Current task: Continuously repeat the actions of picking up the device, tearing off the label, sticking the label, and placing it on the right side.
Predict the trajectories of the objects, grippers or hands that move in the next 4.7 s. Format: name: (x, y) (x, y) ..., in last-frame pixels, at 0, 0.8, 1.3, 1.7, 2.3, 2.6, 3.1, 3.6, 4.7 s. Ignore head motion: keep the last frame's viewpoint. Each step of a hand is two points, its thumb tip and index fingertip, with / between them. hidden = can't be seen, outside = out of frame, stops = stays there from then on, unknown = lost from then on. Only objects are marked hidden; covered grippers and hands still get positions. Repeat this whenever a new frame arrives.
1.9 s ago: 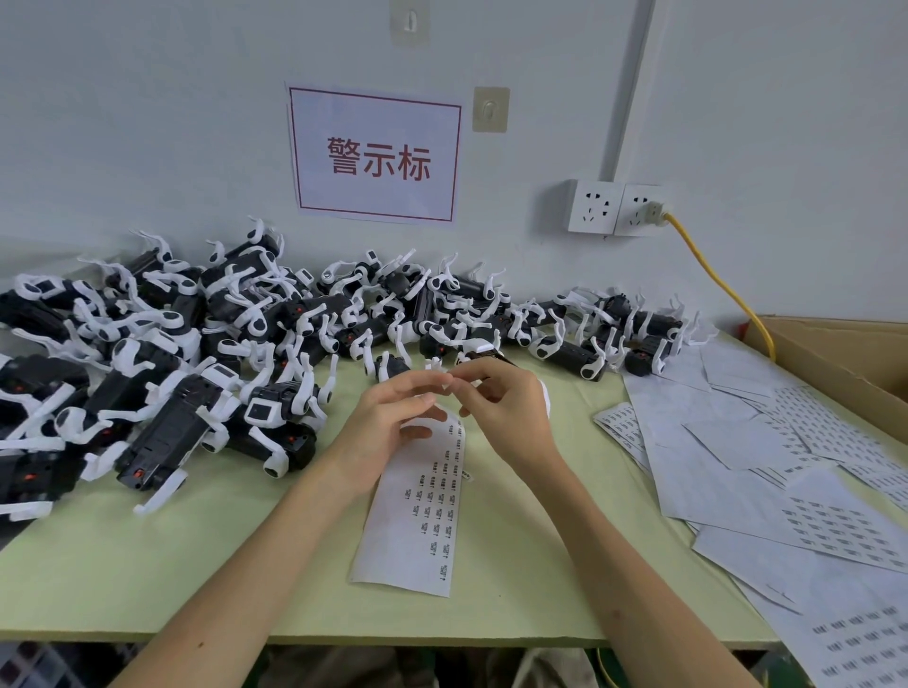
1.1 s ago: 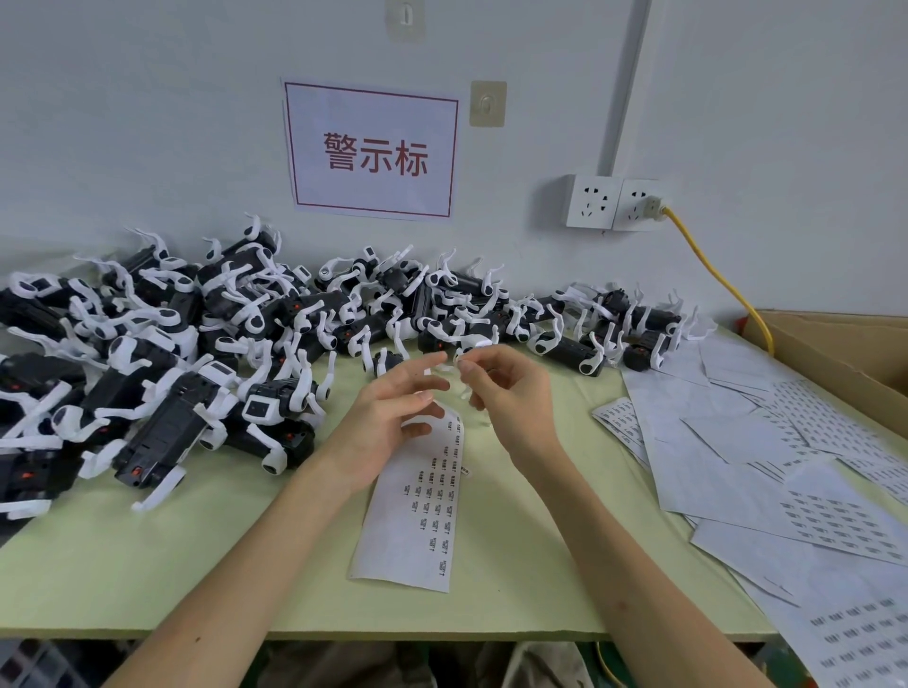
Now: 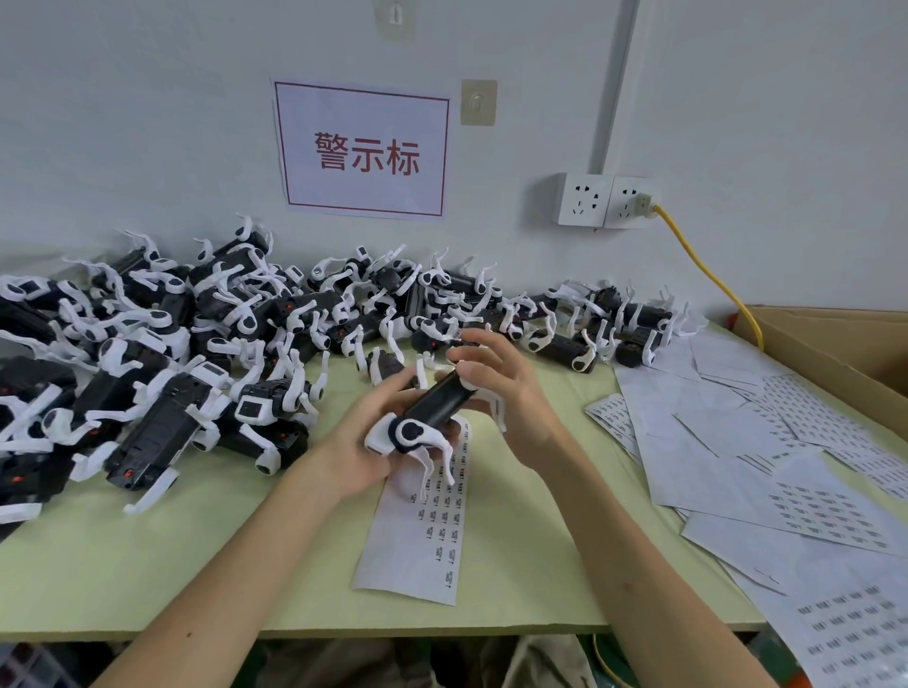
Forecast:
left hand: (430, 387)/(447, 391) (423, 396)/(437, 376) (423, 400)/(431, 378) (423, 400)/(434, 379) (426, 403)/(432, 379) (426, 402)/(433, 376) (426, 403)/(434, 376) (428, 394)/(448, 375) (431, 398)/(457, 386)
right hand: (455, 370)/(456, 337) (447, 373)/(447, 380) (449, 373)/(446, 373) (448, 378)/(445, 377) (449, 377)/(444, 375) (446, 378)/(444, 378) (445, 380)/(455, 386) (437, 376)/(454, 390) (438, 396)/(483, 399)

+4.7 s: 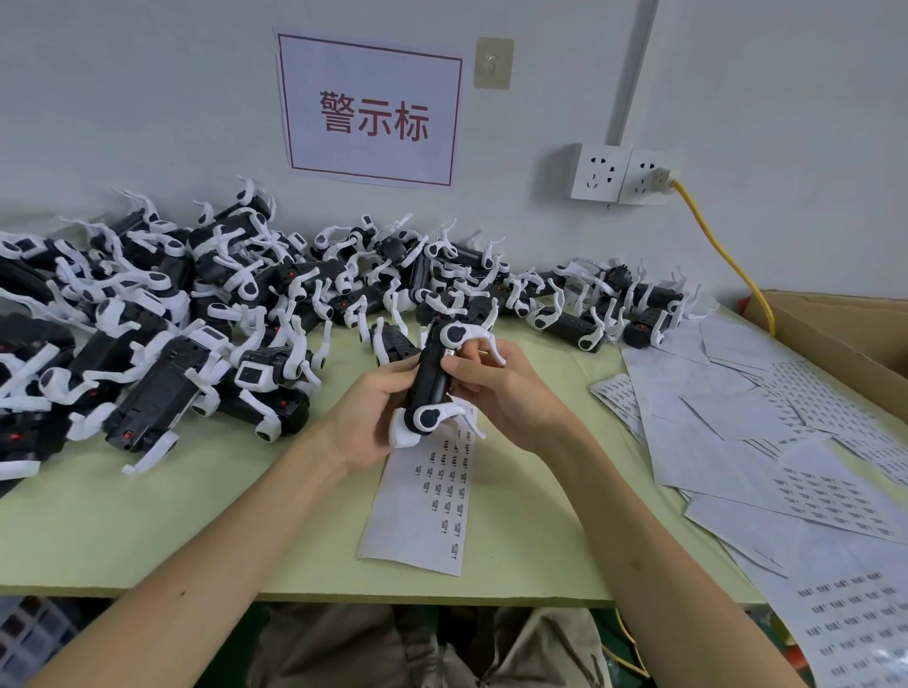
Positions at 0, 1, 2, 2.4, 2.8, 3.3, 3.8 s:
black and white robot dog toy: (430, 380) (429, 373) (416, 361) (434, 375) stops
left hand: (435, 370)/(462, 358) (433, 367)/(463, 356) (414, 349)/(441, 350) (423, 343)/(457, 361) (429, 357)/(446, 340) (433, 355)/(448, 331) (433, 357)/(452, 345)
right hand: (442, 368)/(488, 373) (443, 372)/(489, 371) (500, 345)/(481, 319) (461, 333)/(447, 353) (452, 357)/(441, 329) (462, 356)/(447, 329) (463, 357)/(449, 334)

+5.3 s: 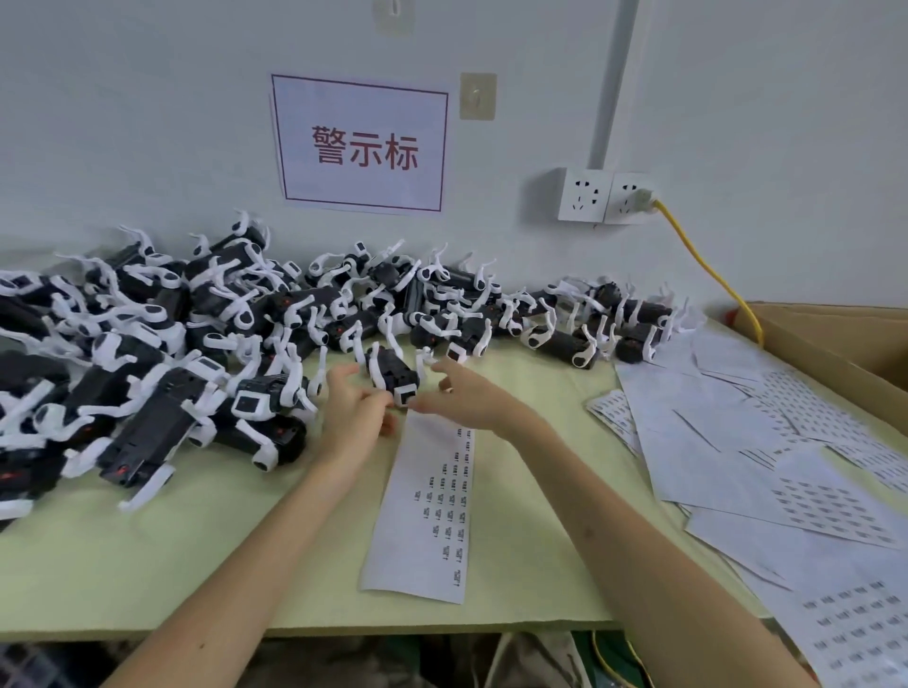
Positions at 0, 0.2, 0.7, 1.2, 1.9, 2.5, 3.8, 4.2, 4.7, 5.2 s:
black and white robot dog toy: (393, 372) (393, 370) (458, 324) (513, 355) (474, 354) (495, 363) (447, 378) (398, 364) (413, 373) (419, 379)
narrow white label sheet: (424, 506) (425, 511) (430, 533) (439, 490) (439, 492) (439, 492) (439, 492) (440, 489) (463, 482) (484, 452)
left hand: (385, 398)/(365, 368) (391, 400)/(366, 357) (463, 456)/(454, 455) (423, 414)/(444, 413) (431, 364)/(464, 381) (418, 369)/(439, 377) (431, 369)/(452, 392) (396, 344)/(413, 376) (414, 351)/(432, 369) (420, 353)/(423, 408)
right hand: (406, 400)/(426, 369) (411, 378)/(417, 376) (496, 320)/(485, 325) (528, 346)/(526, 341) (493, 325)/(450, 340) (492, 328)/(456, 349) (481, 338)/(445, 342) (447, 445)/(459, 406) (455, 431)/(442, 388) (454, 366)/(454, 341)

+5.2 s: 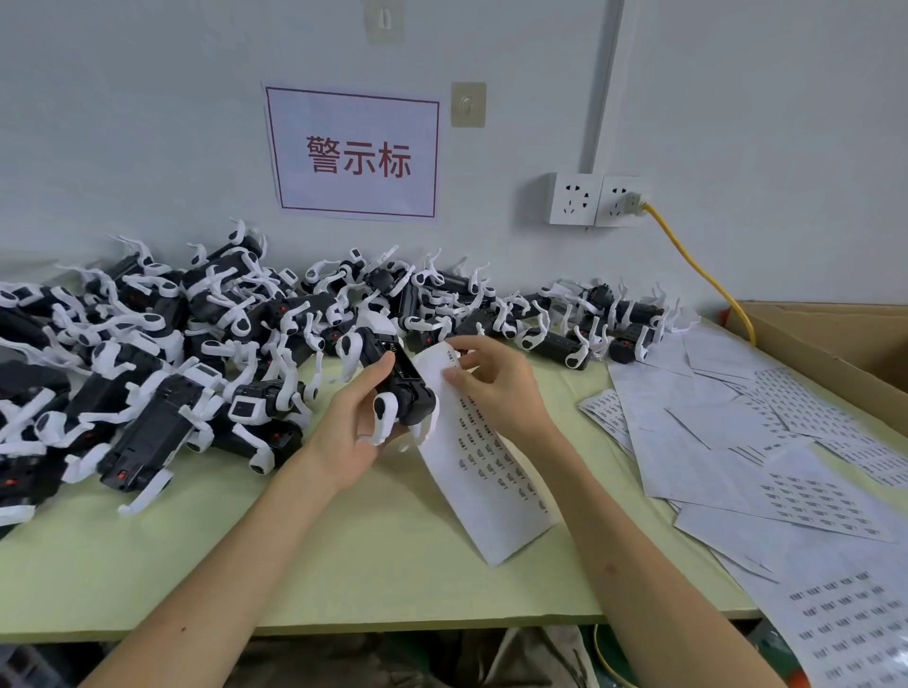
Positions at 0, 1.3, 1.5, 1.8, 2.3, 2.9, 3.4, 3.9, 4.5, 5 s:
black and white robot dog toy: (393, 376) (417, 394) (415, 393) (392, 381) (410, 392) (395, 381) (414, 391) (415, 390) (400, 357) (449, 343)
narrow white label sheet: (474, 451) (459, 483) (462, 479) (465, 488) stops
small warning sticker: (453, 356) (457, 373) (468, 356) (461, 366) (452, 374) (442, 375) (448, 369) (448, 367) hidden hidden
left hand: (410, 356)/(415, 409) (430, 384)/(450, 388) (430, 384)/(448, 391) (404, 366)/(419, 369) (413, 372)/(437, 388) (393, 354)/(423, 365) (417, 375)/(447, 385) (422, 378)/(440, 375) (398, 348)/(425, 369) (351, 364)/(386, 378)
right hand: (447, 368)/(446, 344) (464, 374)/(459, 382) (476, 356)/(467, 360) (474, 369)/(464, 340) (459, 377)/(454, 349) (451, 370)/(443, 375) (447, 371)/(449, 383) (450, 369)/(456, 376) (420, 373)/(443, 332) (482, 330)/(489, 321)

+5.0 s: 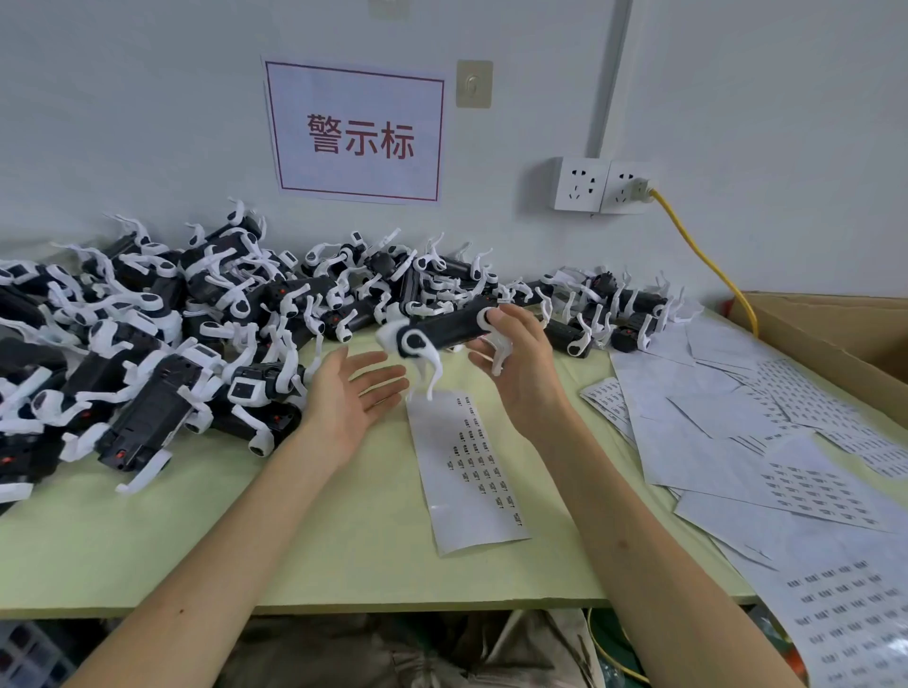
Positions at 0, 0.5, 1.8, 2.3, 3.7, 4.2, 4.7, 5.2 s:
black and white robot dog toy: (451, 328) (425, 380) (413, 368) (414, 369) (402, 373) (411, 384) (416, 384) (419, 386)
left hand: (352, 347)/(387, 362) (430, 359)/(457, 386) (410, 351)/(431, 349) (413, 353)/(432, 351) (407, 342)/(434, 365) (425, 345)/(449, 374) (426, 343)/(444, 369) (424, 354)/(441, 371)
right hand: (486, 315)/(492, 306) (446, 336)/(454, 322) (441, 348)/(439, 362) (440, 349)/(440, 359) (450, 335)/(476, 363) (450, 328)/(436, 347) (446, 326)/(443, 349) (444, 326)/(445, 349)

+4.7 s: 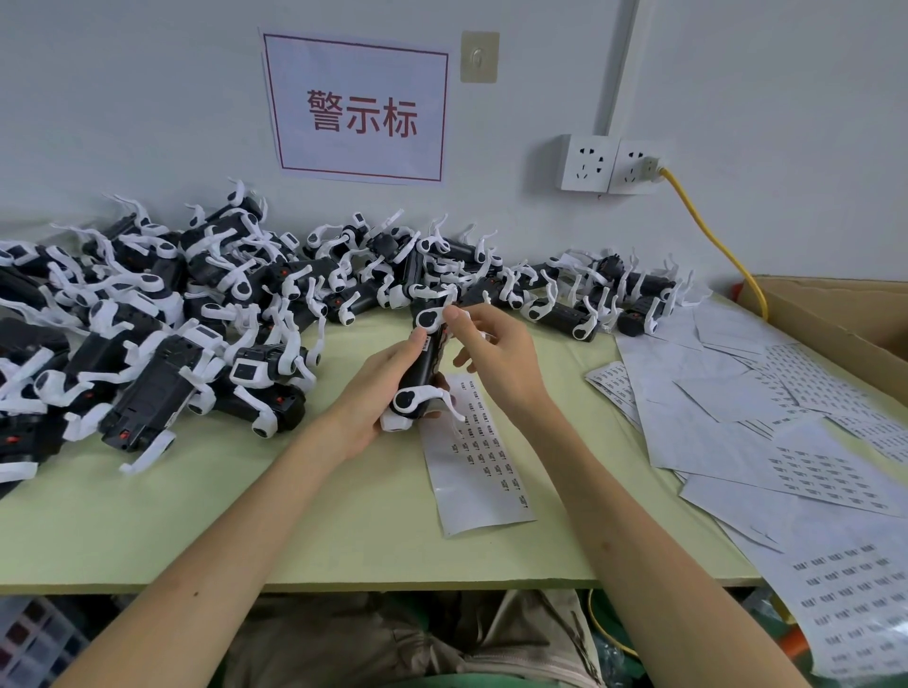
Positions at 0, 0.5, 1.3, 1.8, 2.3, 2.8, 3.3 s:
left hand: (429, 324)/(447, 352) (427, 336)/(445, 354) (433, 335)/(450, 357) (428, 346)/(440, 369) (426, 356)/(438, 371) (424, 344)/(438, 367) (422, 360)/(438, 372)
right hand: (450, 307)/(447, 331) (448, 307)/(448, 331) (453, 306)/(451, 334) (449, 309)/(447, 333) (450, 308)/(447, 333) (440, 323)/(438, 331) (441, 325)/(439, 331)

